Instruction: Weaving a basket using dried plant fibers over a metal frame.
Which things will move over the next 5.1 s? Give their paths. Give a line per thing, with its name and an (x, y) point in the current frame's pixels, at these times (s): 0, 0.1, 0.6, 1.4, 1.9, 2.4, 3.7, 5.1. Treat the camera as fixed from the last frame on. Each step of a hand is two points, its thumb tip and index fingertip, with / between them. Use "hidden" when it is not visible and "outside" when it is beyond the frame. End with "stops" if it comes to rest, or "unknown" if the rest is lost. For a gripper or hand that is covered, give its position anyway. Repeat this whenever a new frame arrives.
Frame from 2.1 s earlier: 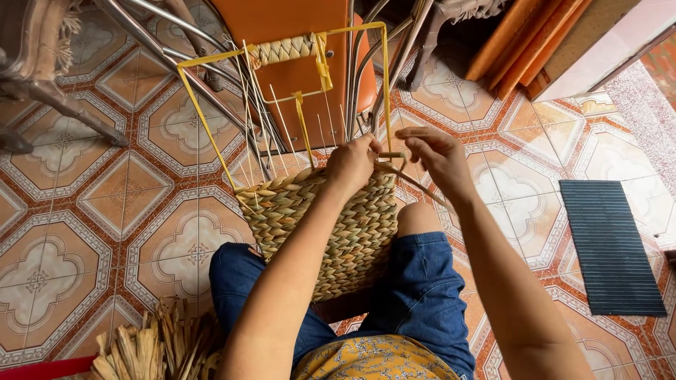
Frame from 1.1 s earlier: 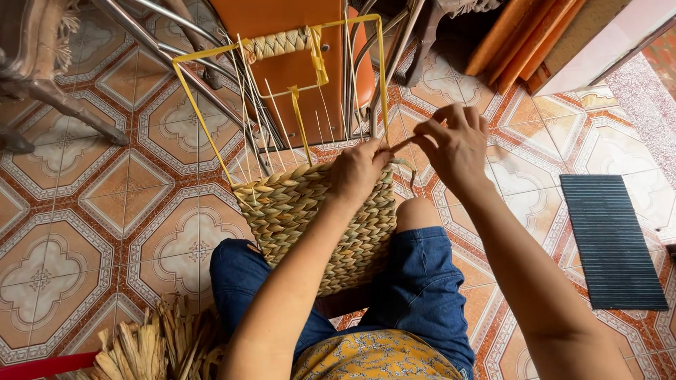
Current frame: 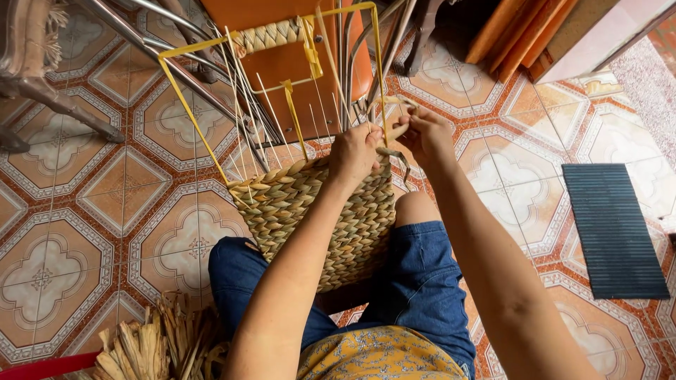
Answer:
short dried fiber strand: (399, 116) (405, 120) (436, 148) (345, 166) (369, 190) (354, 194) (375, 167) (354, 197)
left hand: (378, 134)/(381, 139) (378, 133)/(380, 135) (402, 156)/(397, 135) (380, 144)/(383, 141) (378, 136)/(372, 137) (366, 181)/(368, 176) (379, 171)/(358, 155) (345, 157)/(334, 155)
right hand: (412, 113)/(406, 109) (424, 119)/(421, 111) (460, 141)/(456, 129) (387, 146)/(388, 140) (385, 154)/(378, 146) (385, 153)/(379, 134) (380, 132)/(382, 129) (365, 145)/(364, 143)

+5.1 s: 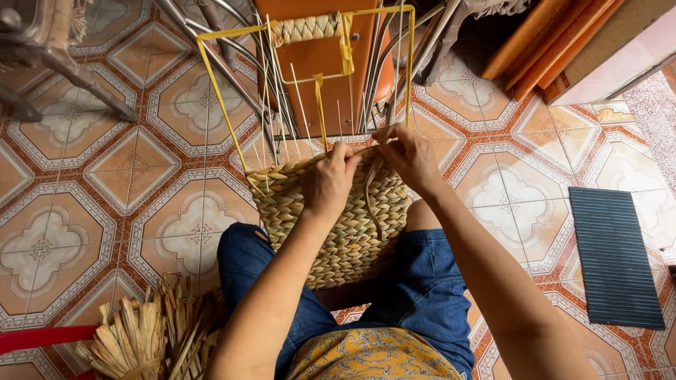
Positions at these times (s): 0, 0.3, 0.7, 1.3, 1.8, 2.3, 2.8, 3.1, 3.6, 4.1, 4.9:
short dried fiber strand: (369, 192) (362, 196) (360, 195) (365, 189) (363, 194) (348, 185) (348, 185) (348, 185) (348, 185) (365, 198) (375, 200)
long golden dried fiber strand: hidden hidden hidden hidden (162, 294) (256, 166) (314, 185) (309, 170) (63, 204) (299, 195) (298, 195)
left hand: (360, 154)/(349, 150) (321, 172)/(314, 166) (191, 326)/(189, 322) (190, 340)/(187, 336) (136, 293)/(141, 275) (230, 167)/(242, 148) (212, 220)/(219, 203) (199, 167)/(198, 155) (143, 114)/(143, 92) (378, 144)/(376, 142) (383, 163)/(373, 146)
right hand: (381, 144)/(380, 141) (379, 141)/(385, 139) (380, 141)/(384, 141) (382, 142)/(387, 141) (384, 142)/(388, 141) (311, 215)/(317, 165) (426, 175)/(414, 175) (439, 194)/(428, 194) (423, 167)/(417, 155) (390, 151)/(394, 149) (385, 133)/(387, 129)

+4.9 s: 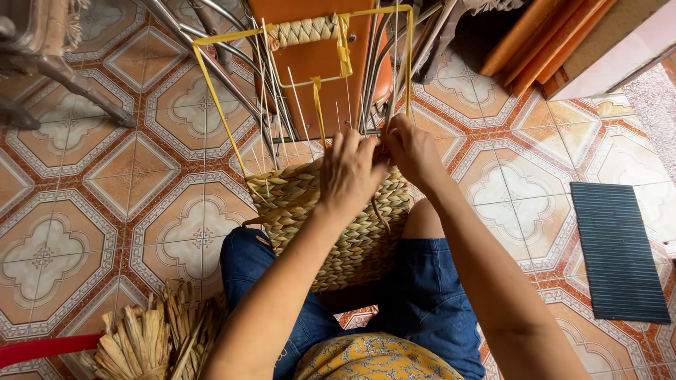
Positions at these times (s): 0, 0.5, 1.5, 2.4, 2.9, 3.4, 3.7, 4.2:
short dried fiber strand: (377, 206) hidden hidden hidden hidden (340, 178) (338, 183) hidden
long golden dried fiber strand: (299, 201) (323, 191) (293, 218) (298, 157) (295, 166) (258, 150) (219, 167) (255, 178)
left hand: (384, 167)/(374, 150) (354, 146)/(352, 156) (359, 161)/(356, 152) (351, 152)/(351, 140) (338, 141)/(349, 133) (328, 167)/(314, 163) (313, 169)/(303, 173) (331, 163)/(325, 158)
right hand: (385, 136)/(388, 132) (372, 151)/(369, 142) (373, 137)/(376, 134) (360, 141)/(362, 138) (358, 140)/(354, 138) (355, 145)/(358, 141) (354, 143)/(360, 141) (346, 165)/(343, 139)

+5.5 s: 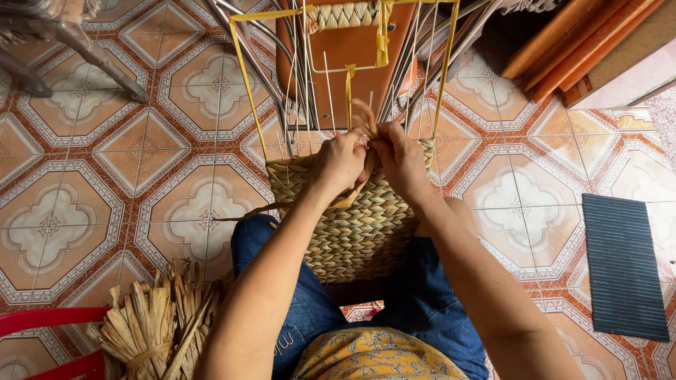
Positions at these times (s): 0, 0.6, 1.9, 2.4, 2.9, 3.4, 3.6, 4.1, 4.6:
long golden dried fiber strand: (343, 201) (347, 194) (296, 84) (291, 94) (332, 139) (295, 179) (275, 178) (292, 175) (280, 191)
left hand: (362, 146)/(366, 137) (339, 155)/(337, 145) (349, 164)/(343, 158) (341, 128)/(342, 120) (325, 157)/(319, 152) (288, 175)/(285, 166) (231, 175)/(254, 175) (360, 166)/(352, 150) (326, 149)/(326, 144)
right hand: (375, 142)/(377, 137) (369, 142)/(369, 139) (360, 134)/(367, 123) (359, 143)/(358, 141) (359, 141)/(364, 134) (397, 151)/(391, 146) (392, 153)/(384, 148) (376, 142)/(370, 133) (349, 145)/(351, 135)

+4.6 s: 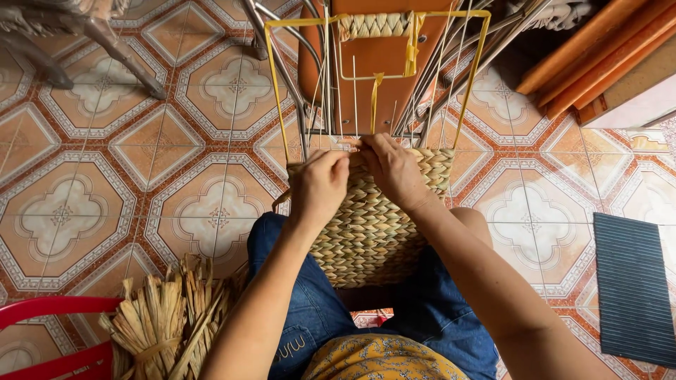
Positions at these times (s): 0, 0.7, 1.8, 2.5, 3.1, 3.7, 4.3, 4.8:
long golden dried fiber strand: (290, 192) (337, 194) (329, 197) (330, 197) (332, 198) (344, 193) (348, 159) (314, 173)
long pale dried fiber strand: hidden hidden hidden (188, 286) (147, 162) (278, 197) (265, 202) (261, 201)
left hand: (339, 153)/(339, 148) (337, 157)/(330, 153) (201, 278)/(190, 278) (194, 281)/(191, 283) (198, 152)/(196, 127) (358, 157)/(360, 145) (351, 168)/(344, 150) (323, 155)/(322, 152)
right hand: (362, 150)/(365, 141) (357, 152)/(357, 145) (358, 147)/(364, 146) (359, 146)/(364, 145) (362, 144)/(365, 144) (373, 171)/(376, 166) (362, 132)/(364, 132) (334, 157)/(335, 146)

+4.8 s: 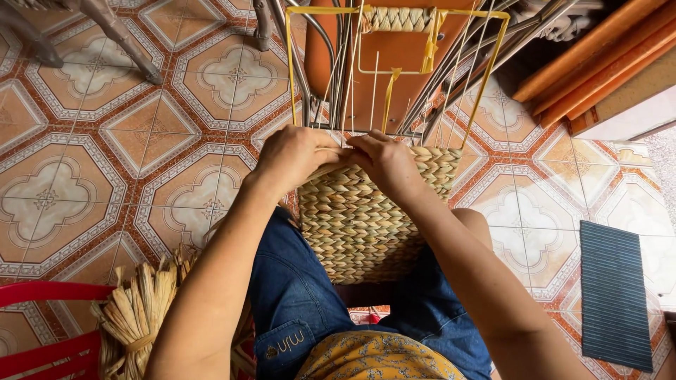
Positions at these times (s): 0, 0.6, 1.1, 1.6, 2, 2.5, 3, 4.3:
long golden dried fiber strand: (327, 169) (320, 139) (331, 167) (282, 154) (278, 155) (285, 159) (334, 156) (240, 178)
long pale dried fiber strand: (272, 195) (267, 193) (249, 236) (266, 222) (236, 183) (259, 105) (188, 126) (261, 106)
left hand: (338, 152)/(337, 149) (354, 119)/(358, 120) (334, 147)/(318, 117) (337, 165)/(333, 146) (330, 144)/(332, 139) (340, 135)/(344, 128) (332, 149)/(332, 132) (324, 147)/(326, 137)
right hand: (348, 154)/(349, 143) (366, 139)/(365, 136) (353, 142)/(351, 143) (356, 138)/(360, 136) (355, 143)/(351, 134) (353, 134)/(355, 133) (343, 137)/(341, 138) (339, 137)/(342, 137)

